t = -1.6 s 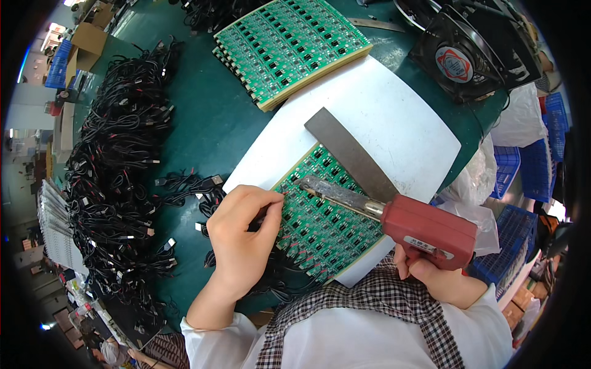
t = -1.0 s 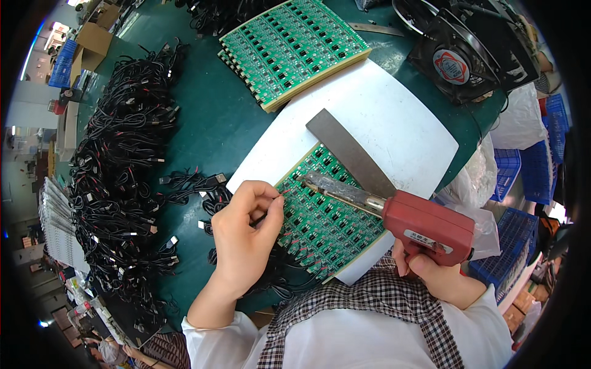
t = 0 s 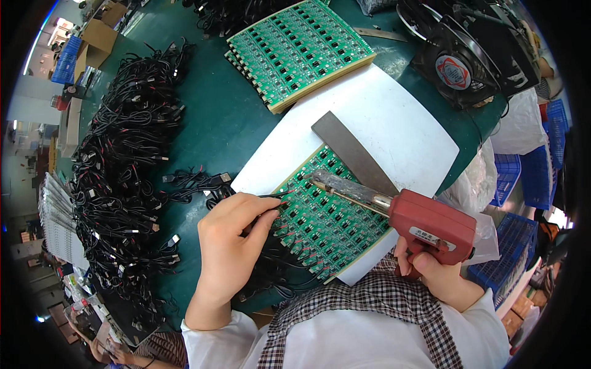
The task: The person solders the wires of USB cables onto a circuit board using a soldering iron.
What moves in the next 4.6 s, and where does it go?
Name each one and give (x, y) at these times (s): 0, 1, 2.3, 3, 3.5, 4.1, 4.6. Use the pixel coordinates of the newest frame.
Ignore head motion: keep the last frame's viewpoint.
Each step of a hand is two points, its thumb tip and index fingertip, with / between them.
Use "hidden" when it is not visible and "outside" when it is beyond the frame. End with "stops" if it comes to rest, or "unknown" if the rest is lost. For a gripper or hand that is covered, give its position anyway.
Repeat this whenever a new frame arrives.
red soldering gun: (410, 216) (409, 215) (399, 226) (407, 222) (410, 222) (407, 227) (406, 227)
right hand: (408, 260)/(400, 222) (409, 260)/(401, 222) (392, 277)/(392, 217) (409, 267)/(401, 214) (408, 269)/(401, 221) (404, 276)/(398, 222) (401, 275)/(398, 224)

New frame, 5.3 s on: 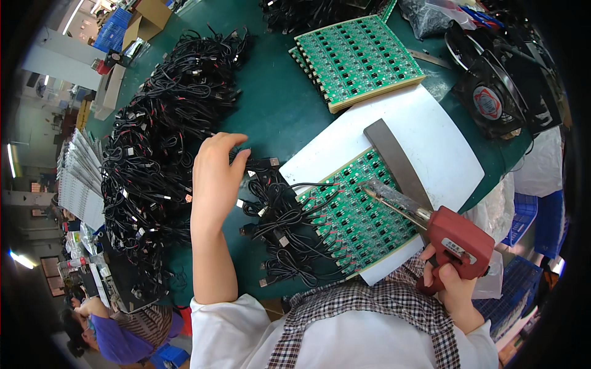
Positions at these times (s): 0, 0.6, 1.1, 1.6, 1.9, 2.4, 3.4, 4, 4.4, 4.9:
red soldering gun: (443, 231) (445, 233) (441, 233) (433, 235) (427, 239) (424, 238) (438, 239) (427, 243) (433, 240) (441, 241)
black USB cable: (252, 165) (257, 163) (297, 152) (296, 152) (296, 153) (296, 152) (302, 149) (300, 150) (301, 151) (286, 150)
left hand: (245, 154)/(243, 141) (243, 144)/(243, 138) (324, 210)/(336, 193) (324, 213)/(336, 195) (326, 210)/(334, 195) (325, 209)/(335, 196) (324, 213)/(338, 197) (328, 220)/(342, 202) (328, 219)/(342, 201) (316, 225)/(318, 198)
right hand: (444, 265)/(442, 225) (446, 268)/(442, 227) (433, 271)/(437, 227) (432, 272)/(429, 226) (424, 278)/(422, 231) (419, 277)/(419, 230) (431, 281)/(430, 242) (419, 282)/(422, 245) (427, 281)/(428, 235) (432, 281)/(434, 239)

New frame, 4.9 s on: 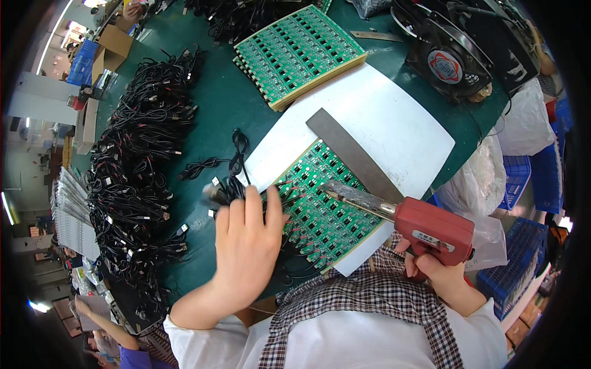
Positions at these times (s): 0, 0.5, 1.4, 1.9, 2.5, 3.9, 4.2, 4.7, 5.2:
red soldering gun: (415, 220) (422, 215) (426, 217) (415, 219) (407, 226) (407, 230) (462, 224) (520, 138) (447, 234)
black USB cable: (239, 155) (241, 156) (285, 266) (288, 267) (288, 267) (292, 265) (294, 264) (279, 263) (286, 265)
left hand: (281, 223)/(277, 196) (243, 254)/(256, 231) (300, 211)/(304, 200) (290, 216)/(302, 201) (288, 218)/(301, 203) (289, 217)/(301, 202) (293, 218)/(303, 199) (285, 215)/(290, 201) (296, 224)/(305, 203)
right hand: (411, 264)/(408, 219) (426, 255)/(419, 209) (427, 256)/(419, 213) (415, 260)/(409, 217) (406, 264)/(399, 217) (398, 274)/(399, 227) (438, 268)/(439, 234) (512, 150)/(509, 139) (434, 279)/(442, 221)

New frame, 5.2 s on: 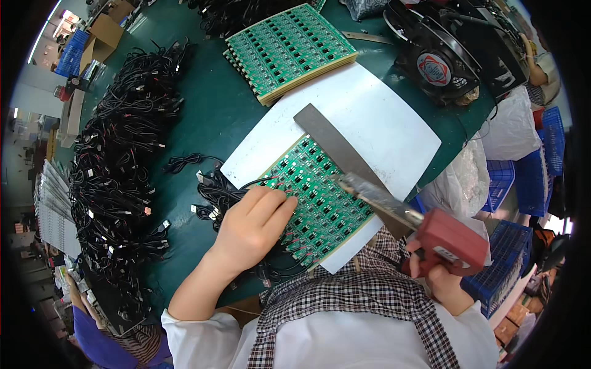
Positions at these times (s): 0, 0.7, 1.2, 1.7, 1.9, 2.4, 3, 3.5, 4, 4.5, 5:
red soldering gun: (433, 231) (400, 236) (394, 238) (415, 226) (417, 224) (413, 225) (413, 224) (405, 233) (396, 235) (400, 236) (391, 234)
black USB cable: (271, 262) (277, 266) (278, 266) (285, 272) (256, 246) (256, 246) hidden hidden hidden hidden hidden
black USB cable: (182, 162) (182, 162) (182, 162) (182, 162) (182, 162) (179, 168) (219, 165) (227, 169) stops
left hand: (280, 221)/(290, 199) (282, 222)/(293, 203) (282, 220)/(292, 201) (291, 221)/(296, 205) (224, 160)/(225, 145) (181, 139)/(183, 131) (266, 198)/(275, 183) (283, 223)/(294, 205) (278, 224)/(293, 205) (283, 222)/(292, 206) (283, 221)/(293, 205)
right hand: (421, 275)/(428, 218) (393, 272)/(388, 225) (386, 275)/(388, 225) (416, 264)/(407, 221) (419, 260)/(410, 219) (415, 261)/(405, 220) (414, 260)/(405, 219) (402, 270)/(397, 224) (392, 268)/(388, 225) (388, 279)/(389, 225) (390, 268)/(384, 225)

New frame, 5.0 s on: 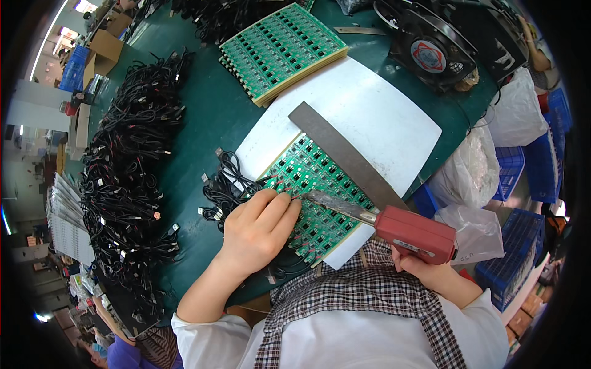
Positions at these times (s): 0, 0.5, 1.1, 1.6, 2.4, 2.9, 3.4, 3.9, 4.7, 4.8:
red soldering gun: (395, 227) (406, 226) (403, 230) (398, 233) (420, 221) (428, 210) (426, 212) (421, 215) (409, 231) (407, 232)
black USB cable: (230, 169) (230, 169) (232, 175) (231, 175) (249, 175) stops
black USB cable: hidden hidden hidden hidden hidden hidden (152, 191) (218, 170) (228, 180) (228, 179)
left hand: (286, 219)/(294, 203) (287, 218)/(294, 203) (290, 222)/(301, 205) (291, 224)/(299, 205) (301, 228)/(308, 208) (264, 209)/(257, 194) (144, 165)/(141, 160) (261, 206)/(267, 191) (295, 227)/(302, 208) (295, 226)/(300, 208)
right hand: (395, 262)/(388, 218) (397, 269)/(400, 213) (402, 266)/(396, 220) (398, 266)/(393, 225) (422, 254)/(414, 217) (432, 243)/(426, 205) (431, 246)/(424, 210) (426, 249)/(418, 208) (409, 269)/(402, 224) (404, 267)/(397, 225)

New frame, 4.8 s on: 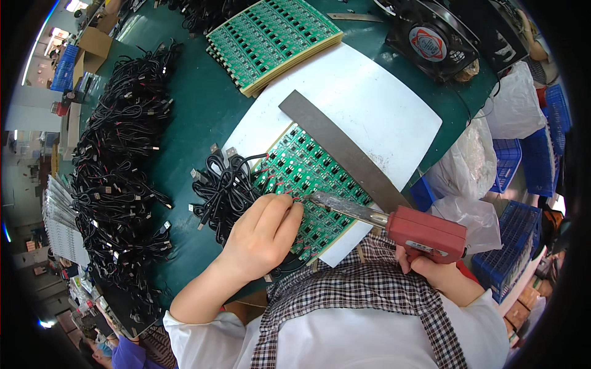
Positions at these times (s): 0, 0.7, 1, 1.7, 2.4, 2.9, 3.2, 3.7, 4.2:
red soldering gun: (406, 228) (412, 226) (405, 226) (409, 221) (412, 223) (411, 224) (410, 230) (401, 231) (424, 220)
black USB cable: (217, 175) (218, 175) (219, 174) (219, 173) (218, 173) (225, 172) (229, 170) stops
left hand: (289, 222)/(295, 205) (289, 224)/(295, 205) (289, 222)/(295, 202) (284, 223)/(296, 204) (285, 207)/(290, 201) (288, 222)/(297, 207) (290, 227)/(302, 207) unknown
right hand: (404, 264)/(396, 221) (414, 266)/(403, 217) (407, 267)/(396, 220) (412, 264)/(399, 215) (416, 261)/(404, 220) (416, 261)/(402, 221) (413, 268)/(402, 236) (398, 269)/(394, 235) (429, 259)/(414, 216)

